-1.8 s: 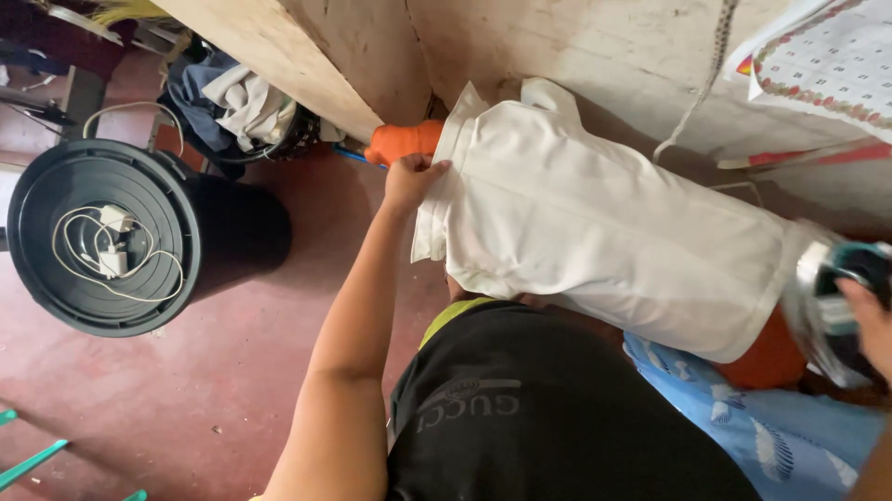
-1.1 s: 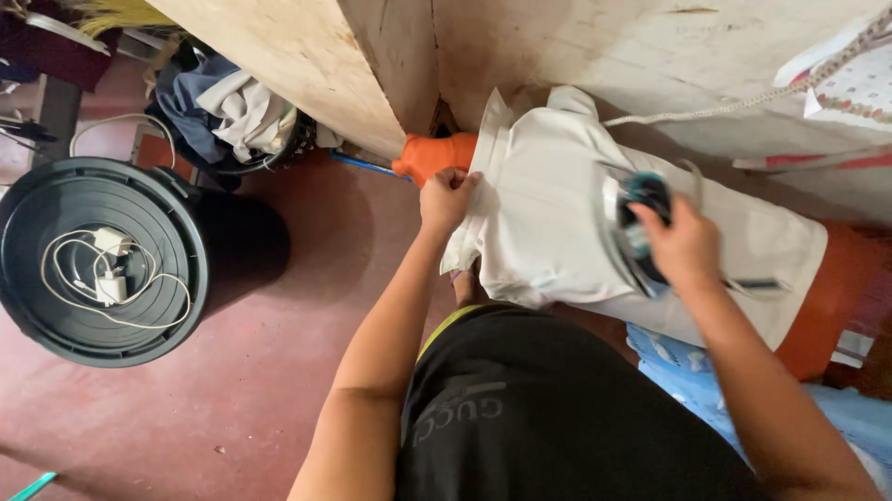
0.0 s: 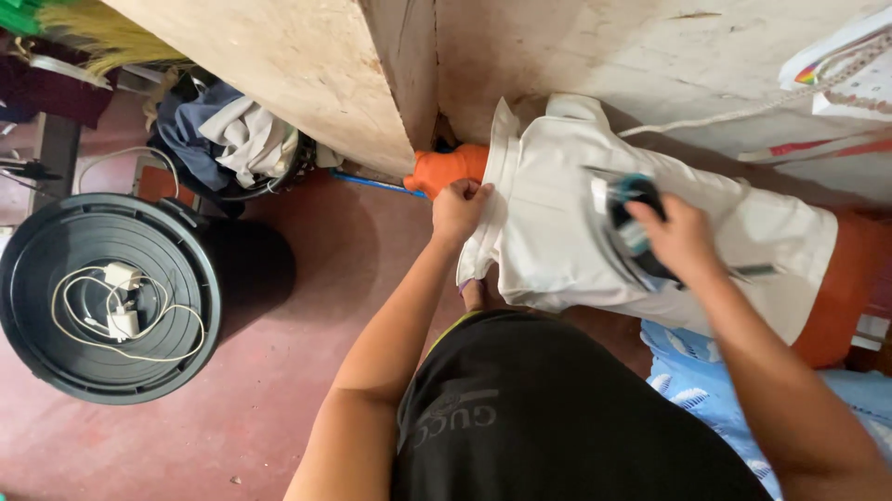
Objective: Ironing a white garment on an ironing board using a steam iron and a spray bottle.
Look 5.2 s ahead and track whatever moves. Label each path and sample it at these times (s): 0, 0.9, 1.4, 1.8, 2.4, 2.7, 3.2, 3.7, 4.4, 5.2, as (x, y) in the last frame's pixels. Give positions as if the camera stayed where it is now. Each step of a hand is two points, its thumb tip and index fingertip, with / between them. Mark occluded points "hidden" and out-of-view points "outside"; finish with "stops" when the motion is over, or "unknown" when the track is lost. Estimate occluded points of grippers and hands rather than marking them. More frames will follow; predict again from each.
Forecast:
white collared shirt: (585, 223) (628, 211) (604, 209) (614, 219) (623, 218) (606, 227) (618, 227) (567, 215) stops
black and teal steam iron: (630, 230) (547, 233) (608, 270) (561, 239) (562, 242) (689, 253) (794, 318) (720, 296) (762, 265) (787, 272)
left hand: (488, 187)/(482, 198) (474, 181)/(474, 153) (463, 169)/(471, 146) (455, 167)/(469, 145) (452, 168)/(464, 148) (450, 167)/(465, 148) (477, 145)/(458, 167) (413, 171)/(404, 173) (426, 151)/(401, 146) (427, 158)/(424, 161)
right hand: (634, 204)/(657, 216) (543, 221)/(575, 220) (603, 268)/(638, 275) (538, 240)/(574, 246) (510, 250)/(552, 251) (669, 227)/(684, 251) (790, 302)/(799, 316) (691, 303)/(718, 305) (733, 239)/(750, 262) (763, 235)/(777, 266)

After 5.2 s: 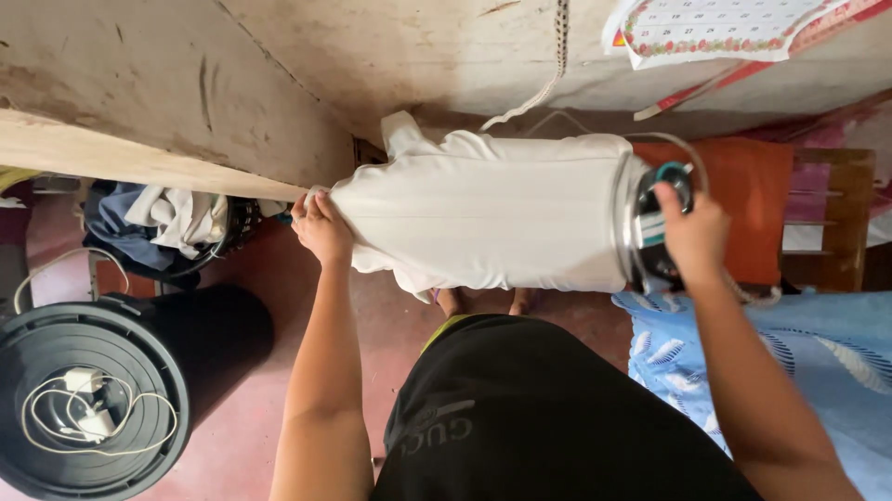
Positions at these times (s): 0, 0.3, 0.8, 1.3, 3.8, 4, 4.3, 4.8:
white collared shirt: (481, 216) (481, 211) (479, 208) (474, 211) (453, 240) (399, 266) (257, 424) (359, 282)
black and teal steam iron: (658, 227) (662, 186) (647, 185) (598, 185) (868, 287) stops
left hand: (320, 194)/(324, 196) (321, 192)/(322, 192) (319, 190)/(320, 189) (318, 191)/(319, 191) (89, 389)/(187, 222) (146, 314)/(206, 199) (67, 421)/(153, 244) outside/(76, 318)
right hand: (656, 187)/(681, 212) (667, 133)/(682, 147) (643, 138)/(662, 157) (559, 156)/(597, 179) unknown

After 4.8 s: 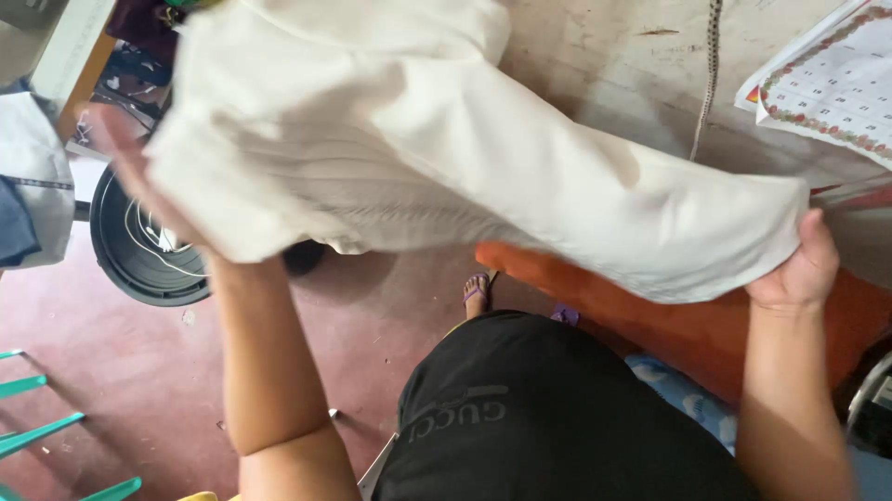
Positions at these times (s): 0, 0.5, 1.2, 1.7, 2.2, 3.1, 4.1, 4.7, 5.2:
white collared shirt: (446, 153) (391, 149) (299, 179) (237, 117) (365, 162) (537, 196) (534, 192) (523, 192) (530, 200)
black and teal steam iron: (872, 411) (872, 411) (872, 411) (872, 411) (872, 411) (872, 411) (872, 411) (882, 407) (753, 337)
left hand: (171, 121)/(271, 55) (116, 117)/(225, 52) (80, 151)/(137, 122) (154, 138)/(171, 94) (336, 167)/(356, 173) (546, 281)/(546, 287) (532, 240)/(516, 197) (547, 265)/(549, 233) (434, 178)/(427, 159)
right hand: (795, 211)/(758, 177) (622, 228)/(599, 206) (380, 199)/(397, 143) (348, 120)/(320, 169) (444, 120)/(446, 114) (600, 202)/(654, 171) (602, 229)/(597, 206) outside unknown

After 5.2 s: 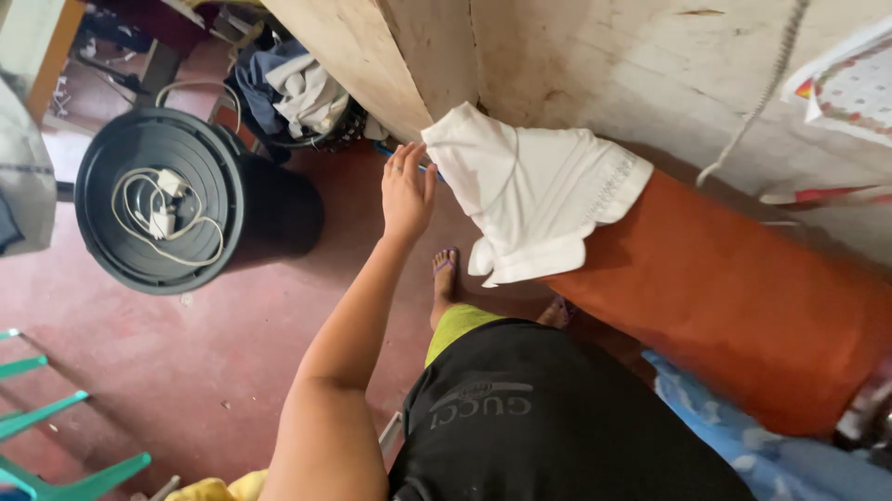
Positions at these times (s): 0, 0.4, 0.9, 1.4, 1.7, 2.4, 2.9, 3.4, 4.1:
white collared shirt: (537, 192) (530, 191) (510, 178) (508, 184) (507, 183) (504, 193) (506, 189) (545, 181) (504, 192)
black and teal steam iron: (761, 335) (650, 277) (494, 194) (508, 185) (511, 181) (526, 147) (502, 181) (479, 203) (516, 181)
left hand: (435, 168)/(427, 146) (455, 144)/(440, 124) (453, 142)/(444, 128) (450, 141)/(439, 129) stops

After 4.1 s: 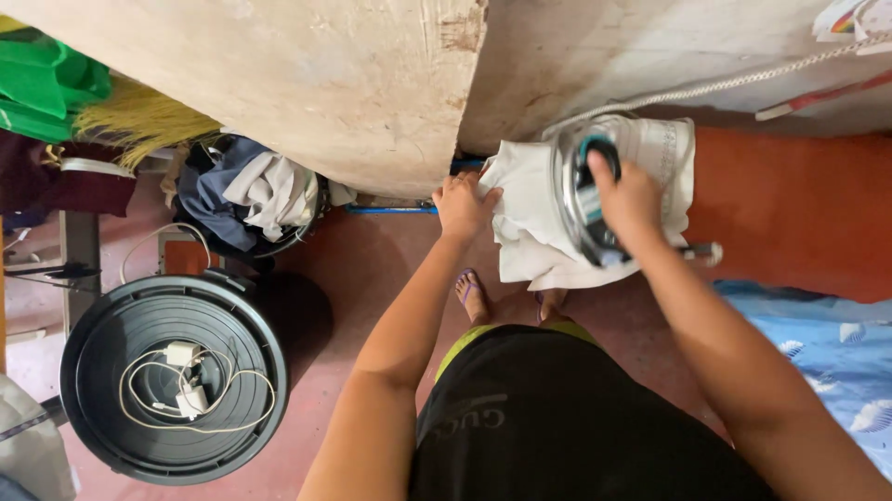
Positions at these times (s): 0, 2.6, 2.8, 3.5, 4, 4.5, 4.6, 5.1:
white collared shirt: (564, 209) (461, 281) (496, 346) (616, 378) (663, 411) (634, 419) (631, 434) (595, 470)
black and teal steam iron: (591, 198) outside stops
left hand: (500, 190)/(480, 182) (368, 317)/(372, 297) (439, 384)/(435, 356) (497, 479)/(483, 462) (714, 450)/(693, 418) (746, 436)/(752, 401) (742, 437)/(752, 407) (695, 459)/(698, 429)

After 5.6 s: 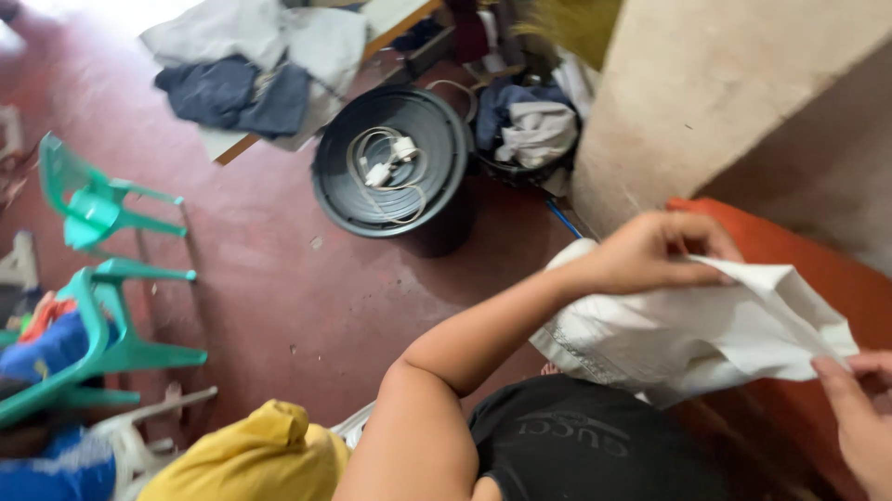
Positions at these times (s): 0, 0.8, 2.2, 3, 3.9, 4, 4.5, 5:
white collared shirt: (690, 327) (712, 385) (877, 399) (880, 401) (868, 413) (861, 412) (877, 413) (890, 415)
left hand: (725, 281)/(739, 264) (727, 358)/(718, 346) outside outside outside outside outside outside
right hand: (827, 359)/(847, 363) (819, 499)/outside outside outside outside outside outside outside

